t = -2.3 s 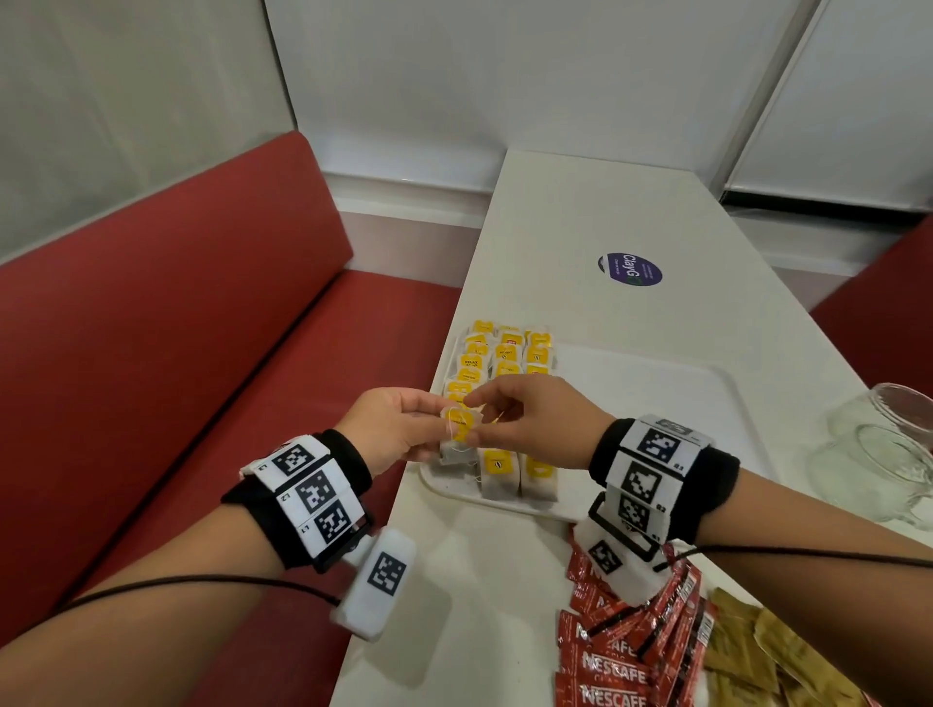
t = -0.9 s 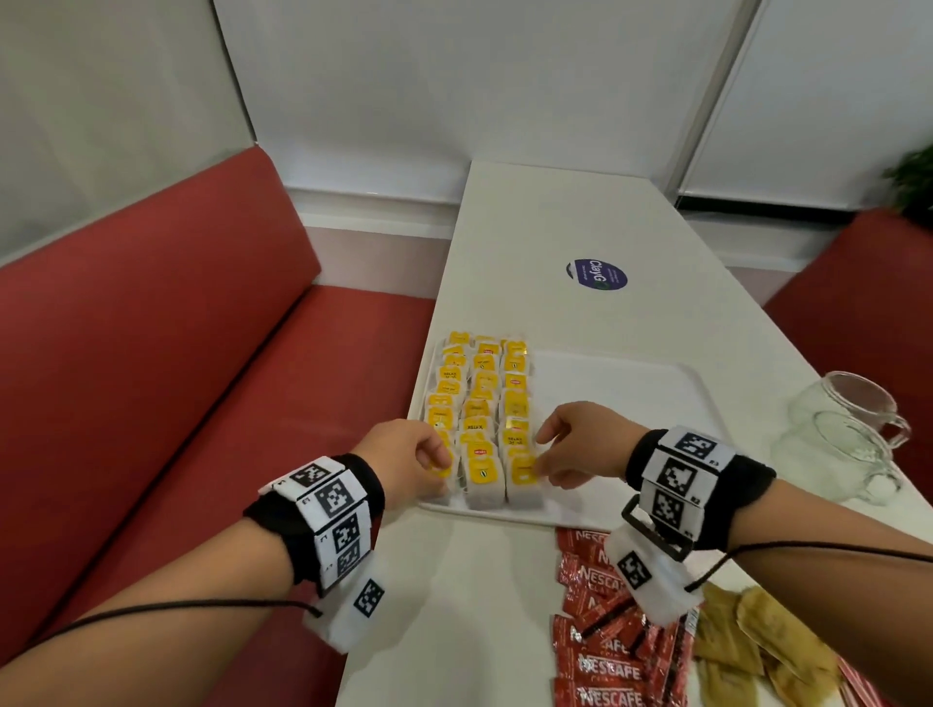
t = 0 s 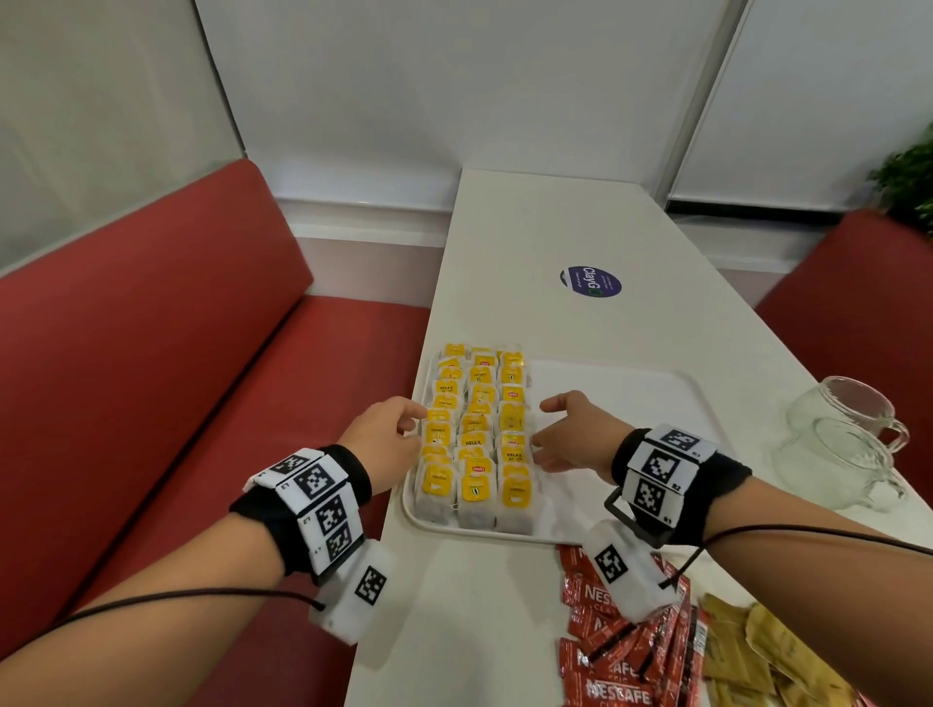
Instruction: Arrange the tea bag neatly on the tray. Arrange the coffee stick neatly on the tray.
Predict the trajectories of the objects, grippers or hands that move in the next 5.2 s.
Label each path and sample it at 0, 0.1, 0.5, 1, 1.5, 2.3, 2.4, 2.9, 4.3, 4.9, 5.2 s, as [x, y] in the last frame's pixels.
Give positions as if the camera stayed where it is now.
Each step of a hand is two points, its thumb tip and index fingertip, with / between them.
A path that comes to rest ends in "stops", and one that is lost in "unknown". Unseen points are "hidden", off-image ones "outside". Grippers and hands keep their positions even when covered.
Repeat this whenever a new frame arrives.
bunch of red coffee sticks: [627, 641] [627, 641] [627, 641] [645, 638] [636, 589] [632, 575] [629, 573] [592, 579] [542, 420] stops
red Nescafe coffee stick: hidden hidden hidden hidden hidden hidden hidden hidden [630, 443] [650, 440] [620, 432]
left hand: [414, 435]/[428, 414] [416, 437]/[432, 419] [521, 508]/[530, 494] outside/[681, 598] [674, 692]/[644, 571] [632, 625]/[625, 577] [629, 623]/[623, 580] [615, 609]/[616, 587] [633, 436]/[595, 424] [639, 425]/[602, 414] [622, 436]/[602, 422]
right hand: [541, 440]/[543, 411] [536, 442]/[541, 411] [616, 449]/[602, 437] [688, 523]/[671, 510] [723, 545]/[703, 530] [706, 508]/[689, 496] [700, 502]/[682, 488] [674, 479]/[654, 470] [658, 456]/[641, 451] [638, 434]/[638, 431] [640, 422]/[639, 409]

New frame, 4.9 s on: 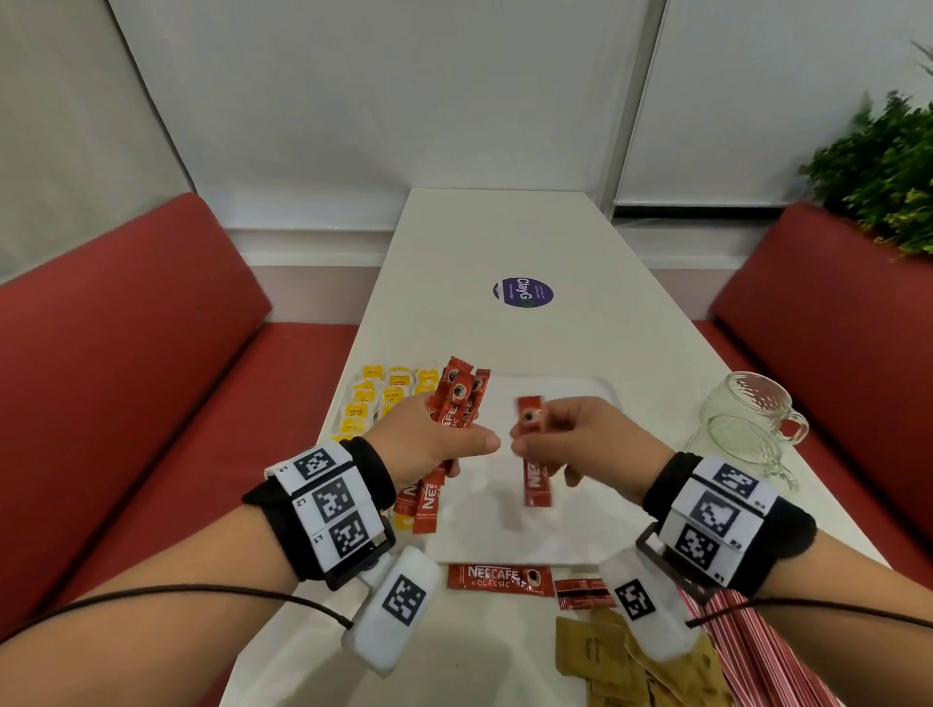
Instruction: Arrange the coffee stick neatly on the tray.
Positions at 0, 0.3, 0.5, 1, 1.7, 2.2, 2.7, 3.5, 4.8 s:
bunch of red coffee sticks: [443, 437] [443, 442] [435, 436] [397, 408] [403, 406] [420, 408] [404, 400] [404, 405] [412, 416]
red Nescafe coffee stick: [534, 452] [504, 446] [504, 440] [482, 379] [484, 387] [478, 380] [471, 371] stops
red Nescafe coffee stick: hidden hidden hidden hidden hidden hidden [459, 352] [470, 375] [466, 372]
left hand: [506, 439]/[477, 430] [497, 451]/[481, 437] [486, 439]/[466, 429] [441, 397]/[429, 395] [454, 391]/[442, 393] [465, 393]/[457, 391] [452, 392]/[444, 397] [445, 384]/[443, 380] [455, 397]/[452, 391]
right hand: [514, 448]/[516, 444] [514, 435]/[516, 421] [534, 432]/[521, 425] [522, 370]/[502, 375] [506, 375]/[503, 368] [469, 332]/[465, 352] [506, 382]/[494, 379] [507, 390]/[517, 376] [490, 376]/[480, 377]

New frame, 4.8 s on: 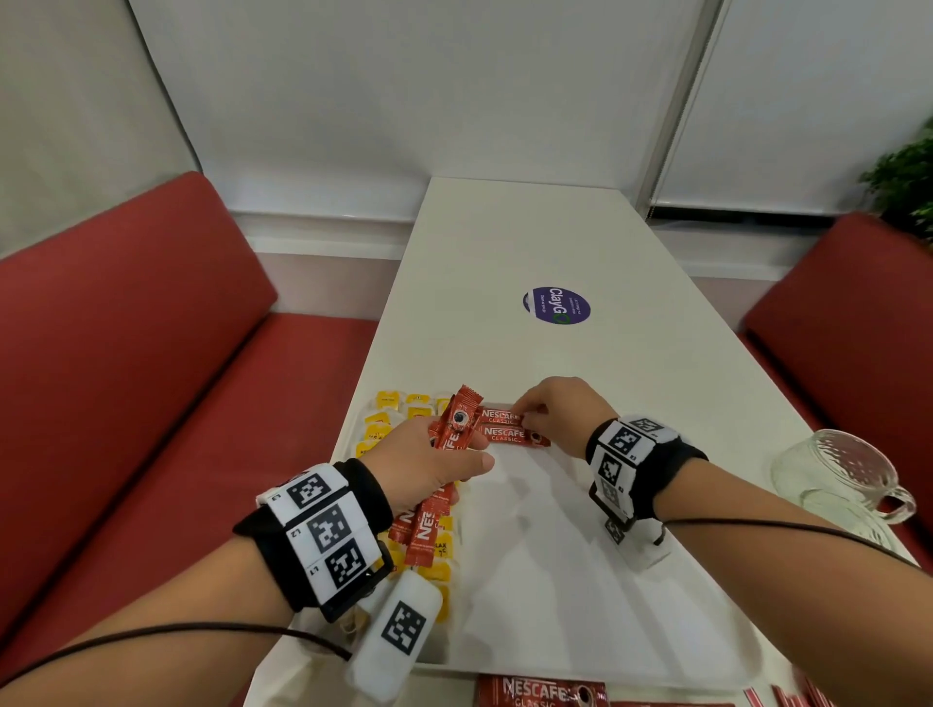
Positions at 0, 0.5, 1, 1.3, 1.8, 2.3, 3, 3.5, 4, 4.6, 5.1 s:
bunch of red coffee sticks: [437, 474] [454, 481] [418, 456] [416, 449] [426, 455] [428, 461] [438, 473] [413, 452] [414, 456] [423, 459] [444, 460]
red Nescafe coffee stick: hidden hidden [524, 429] [513, 453] stops
red Nescafe coffee stick: hidden hidden hidden hidden hidden hidden [486, 406] [517, 440] [510, 472] stops
left hand: [491, 453]/[487, 444] [523, 466]/[505, 464] [463, 411]/[449, 439] [460, 405]/[446, 429] [473, 415]/[455, 445] [477, 426]/[460, 452] [494, 437]/[474, 464] [461, 401]/[440, 440] [460, 400]/[441, 443] [471, 403]/[453, 442] [490, 391]/[480, 433]
right hand: [526, 414]/[512, 413] [498, 408]/[498, 409] [561, 417]/[550, 421] [544, 448]/[546, 455] [542, 435]/[559, 430] [545, 431]/[549, 413] [518, 374]/[509, 384] [552, 443]/[544, 438] [543, 472]/[546, 461] [554, 456]/[561, 439] [456, 471]/[474, 455]

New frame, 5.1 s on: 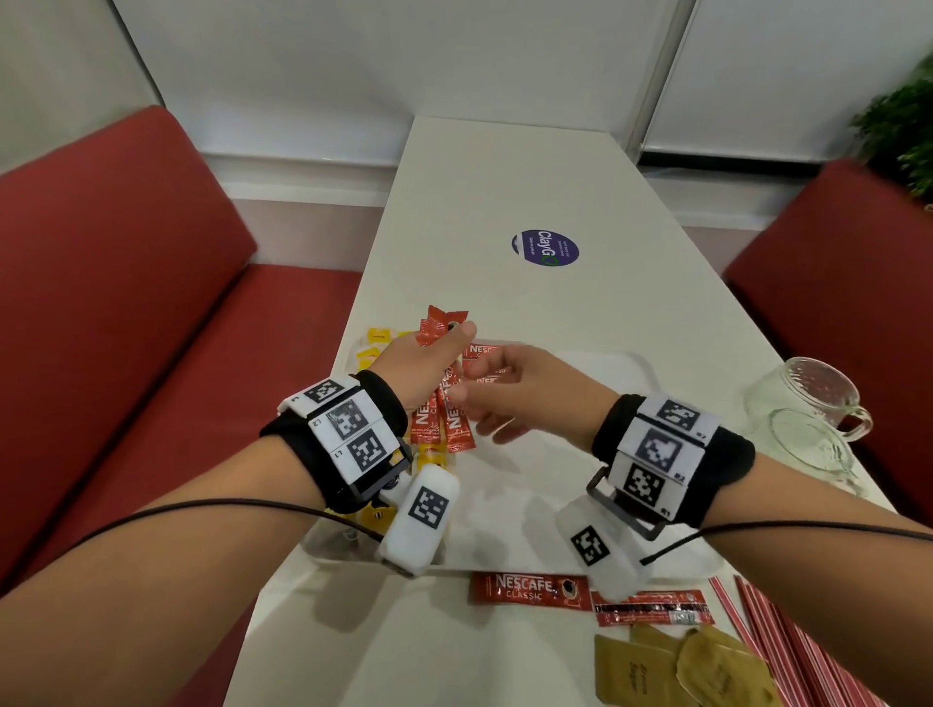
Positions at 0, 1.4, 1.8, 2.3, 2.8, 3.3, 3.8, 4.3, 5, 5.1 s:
bunch of red coffee sticks: [437, 385] [416, 369] [420, 378] [425, 384] [450, 394] [417, 383] [417, 367] [433, 380] [423, 387] [419, 371]
red Nescafe coffee stick: hidden hidden hidden hidden [479, 387] [498, 403] [505, 444] stops
left hand: [482, 316]/[472, 361] [469, 333]/[450, 357] [465, 337]/[459, 353] [445, 355]/[457, 357] [493, 380]/[495, 377] [464, 357]/[472, 355] [423, 350]/[459, 355] [454, 370]/[470, 362] [460, 342]/[465, 375] [472, 353]/[471, 372]
right hand: [450, 392]/[466, 380] [554, 426]/[550, 420] [538, 430]/[557, 405] [545, 385]/[548, 360] [505, 332]/[500, 344] [540, 407]/[528, 398] [540, 437]/[544, 418] [527, 385]/[532, 378] [546, 360]/[540, 352] [552, 384]/[540, 377]

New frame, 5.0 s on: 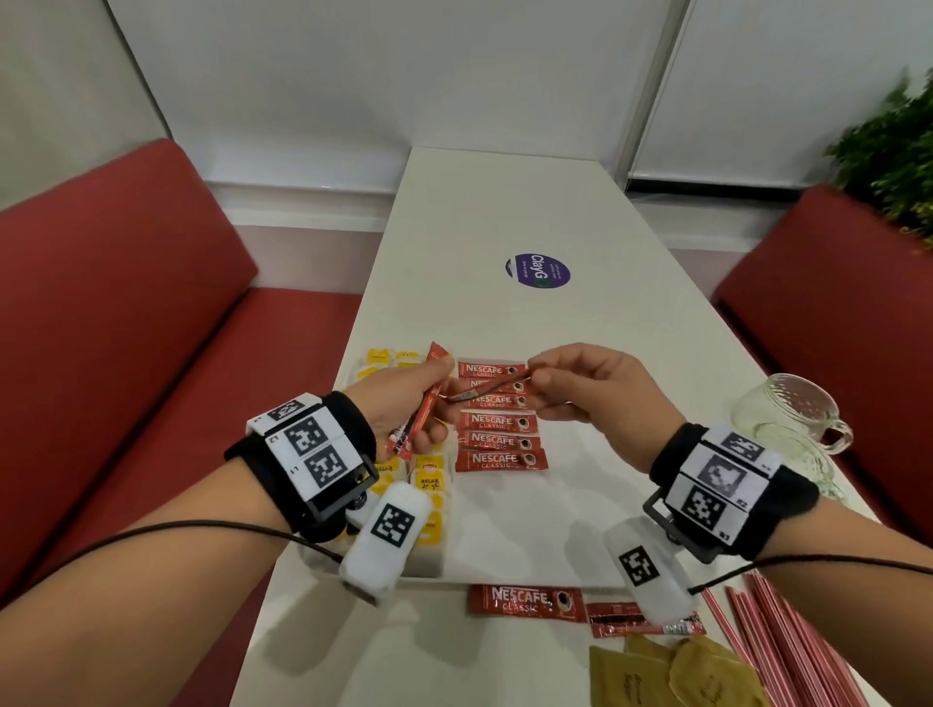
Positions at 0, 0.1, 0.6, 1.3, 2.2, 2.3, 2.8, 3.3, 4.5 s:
bunch of red coffee sticks: [421, 404] [418, 388] [421, 380] [420, 393] [457, 397] [455, 392] [440, 387] [428, 385] hidden
red Nescafe coffee stick: [491, 385] [503, 396] [508, 410] [504, 478] stops
red Nescafe coffee stick: hidden hidden hidden hidden [489, 433] [505, 415] [508, 414] [513, 465] [516, 502]
left hand: [457, 361]/[461, 393] [468, 371]/[467, 389] [468, 376]/[465, 379] [436, 383]/[453, 375] [505, 433]/[499, 406] [496, 427]/[493, 401] [476, 415]/[477, 394] [456, 378]/[468, 387] [506, 416]/[502, 437]
right hand: [538, 377]/[532, 370] [544, 400]/[533, 393] [542, 409]/[531, 405] [531, 465]/[540, 453] [515, 404]/[505, 398] [534, 406]/[520, 393] [554, 422]/[535, 413] [544, 459]/[537, 458] [535, 411]/[529, 410]

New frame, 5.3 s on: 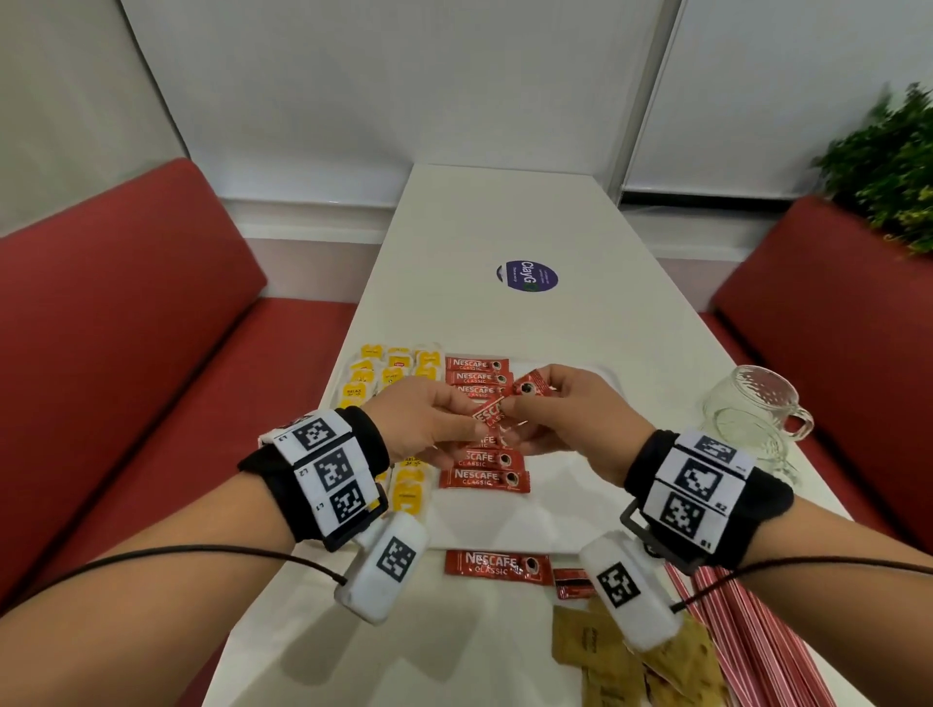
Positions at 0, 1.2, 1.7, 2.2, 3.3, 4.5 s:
red Nescafe coffee stick: [501, 408] [501, 499] stops
red Nescafe coffee stick: [577, 583] [577, 583] [576, 590] [596, 544] [513, 476] [488, 519]
red Nescafe coffee stick: [499, 566] [499, 566] [524, 568] [521, 543] [457, 416] [423, 394]
left hand: [488, 436]/[482, 424] [503, 517]/[500, 517] [515, 565]/[515, 552] [503, 532]/[496, 533] [474, 435]/[471, 456] [427, 408]/[427, 380]
right hand: [500, 406]/[510, 395] [539, 492]/[538, 489] [576, 592]/[578, 572] [566, 509]/[569, 522] [547, 467]/[539, 469] [464, 455]/[475, 408]

